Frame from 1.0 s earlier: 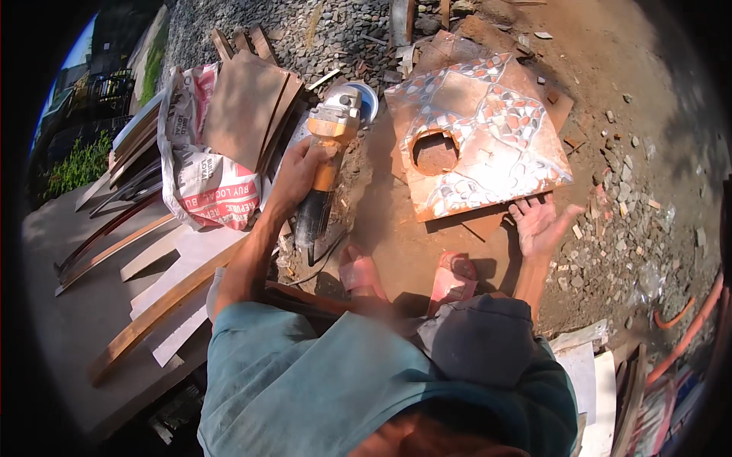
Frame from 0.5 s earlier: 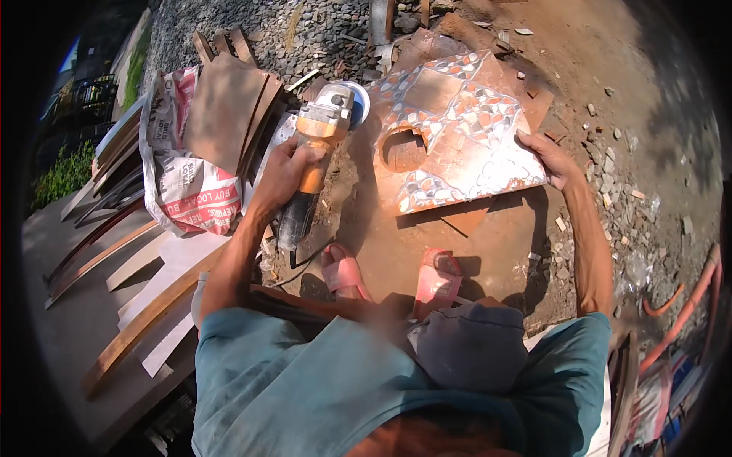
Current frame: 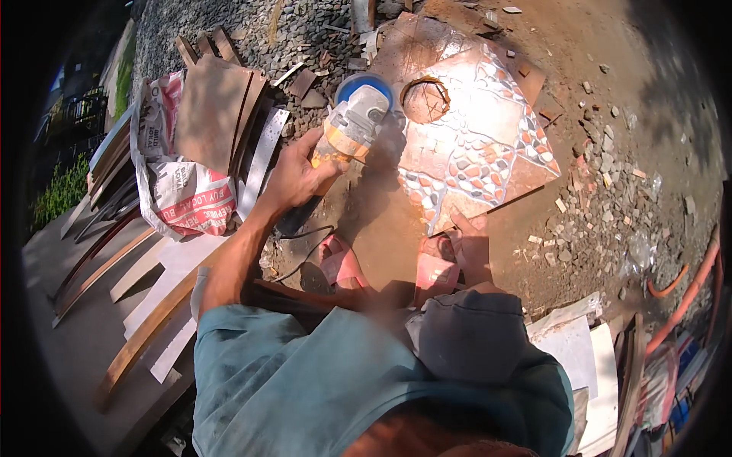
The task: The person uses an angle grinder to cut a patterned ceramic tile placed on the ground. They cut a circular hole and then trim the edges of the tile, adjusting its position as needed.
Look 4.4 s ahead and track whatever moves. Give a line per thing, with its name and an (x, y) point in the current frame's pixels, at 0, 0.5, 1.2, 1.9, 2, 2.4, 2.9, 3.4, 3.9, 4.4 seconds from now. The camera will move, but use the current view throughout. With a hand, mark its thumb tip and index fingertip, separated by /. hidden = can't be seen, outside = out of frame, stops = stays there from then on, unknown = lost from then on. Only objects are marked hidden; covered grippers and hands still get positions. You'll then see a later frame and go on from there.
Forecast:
orange angle grinder with blue disc: (339, 146) (371, 141) (378, 146) (382, 146) (383, 146) (386, 146) (389, 143) (377, 139) (340, 124) (382, 158)
patterned ceramic tile with round hole: (471, 137) (459, 153) (450, 151) (450, 153) (451, 151) (452, 152) (451, 153) (434, 156) (427, 165) (429, 160)
left hand: (342, 166)/(340, 140) (364, 165)/(358, 137) (370, 171)/(367, 134) (371, 171)/(371, 135) (372, 171)/(369, 134) (377, 171)/(369, 136) (383, 167)/(376, 132) (373, 164)/(360, 128) (344, 151)/(341, 129) (366, 184)/(369, 146)
right hand: (459, 206)/(460, 192) (458, 220)/(452, 219) (527, 173)/(532, 179) (526, 174)/(531, 181) (526, 172)/(527, 180) (528, 177)/(528, 185) (527, 191)/(520, 197) (508, 205)/(500, 213) (485, 208)/(484, 215) (486, 181)/(485, 191)

